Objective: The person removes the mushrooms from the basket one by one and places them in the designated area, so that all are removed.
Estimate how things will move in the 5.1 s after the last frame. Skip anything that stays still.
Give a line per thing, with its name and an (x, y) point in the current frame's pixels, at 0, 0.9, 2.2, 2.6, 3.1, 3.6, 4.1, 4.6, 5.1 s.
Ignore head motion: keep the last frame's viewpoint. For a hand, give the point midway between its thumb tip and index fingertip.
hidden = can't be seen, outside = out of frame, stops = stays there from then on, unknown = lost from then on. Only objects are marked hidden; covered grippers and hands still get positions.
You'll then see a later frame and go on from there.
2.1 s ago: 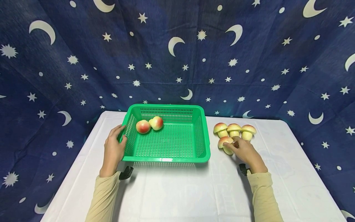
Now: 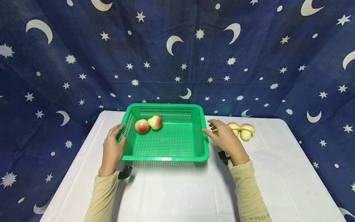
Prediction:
right hand: (206, 126) (191, 123) (180, 121) (175, 121) (170, 121) (165, 122) (160, 122) (155, 122) (153, 122)

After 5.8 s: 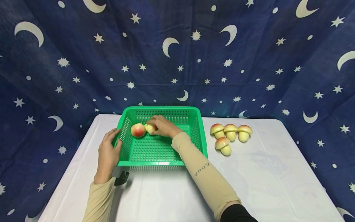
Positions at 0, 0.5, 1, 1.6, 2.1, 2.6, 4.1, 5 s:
red-capped yellow toy mushroom: (151, 128) (153, 130) (154, 132) (156, 132) (157, 130) (157, 128) (170, 129) (182, 132)
right hand: (148, 129) (150, 133) (153, 134) (154, 135) (156, 132) (155, 130) (169, 133) (180, 136)

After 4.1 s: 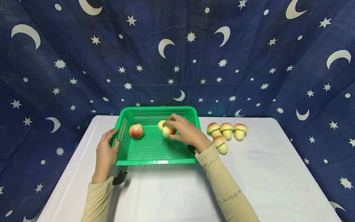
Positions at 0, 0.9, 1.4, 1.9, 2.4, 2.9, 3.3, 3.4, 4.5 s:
red-capped yellow toy mushroom: (167, 128) (178, 130) (183, 131) (188, 131) (193, 132) (196, 132) (199, 132) (202, 132) (219, 139)
right hand: (166, 132) (177, 135) (182, 136) (188, 138) (192, 137) (195, 137) (199, 137) (201, 137) (217, 140)

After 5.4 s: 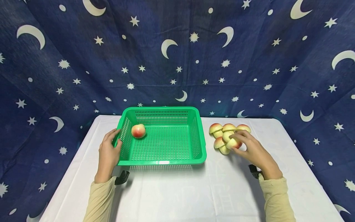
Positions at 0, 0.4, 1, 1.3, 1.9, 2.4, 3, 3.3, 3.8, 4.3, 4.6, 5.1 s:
red-capped yellow toy mushroom: (232, 141) (236, 142) (240, 144) (240, 145) (239, 146) stops
right hand: (233, 144) (236, 145) (240, 146) (239, 147) (239, 148) (239, 148) (238, 148) (238, 147) (238, 145) (233, 142) (228, 141) (219, 140)

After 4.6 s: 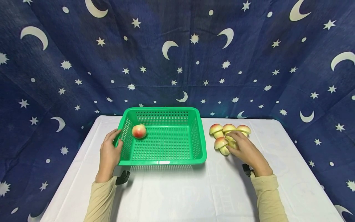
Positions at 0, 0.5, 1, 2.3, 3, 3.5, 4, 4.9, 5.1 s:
right hand: (228, 141) (219, 140) (210, 137) (187, 129) (176, 129) (171, 131) (168, 132) (157, 133) (154, 134)

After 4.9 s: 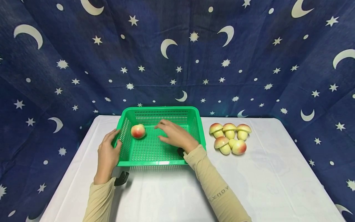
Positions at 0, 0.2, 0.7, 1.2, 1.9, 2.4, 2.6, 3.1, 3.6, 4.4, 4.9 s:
red-capped yellow toy mushroom: (138, 131) (138, 131) (138, 131) (138, 131) (137, 131) (137, 131) (137, 132) (138, 135) (141, 138) (139, 135) (143, 132)
right hand: (156, 134) (153, 134) (146, 134) (143, 133) (135, 130) (132, 133) (132, 133) (134, 136) (137, 141) (135, 138) (140, 136)

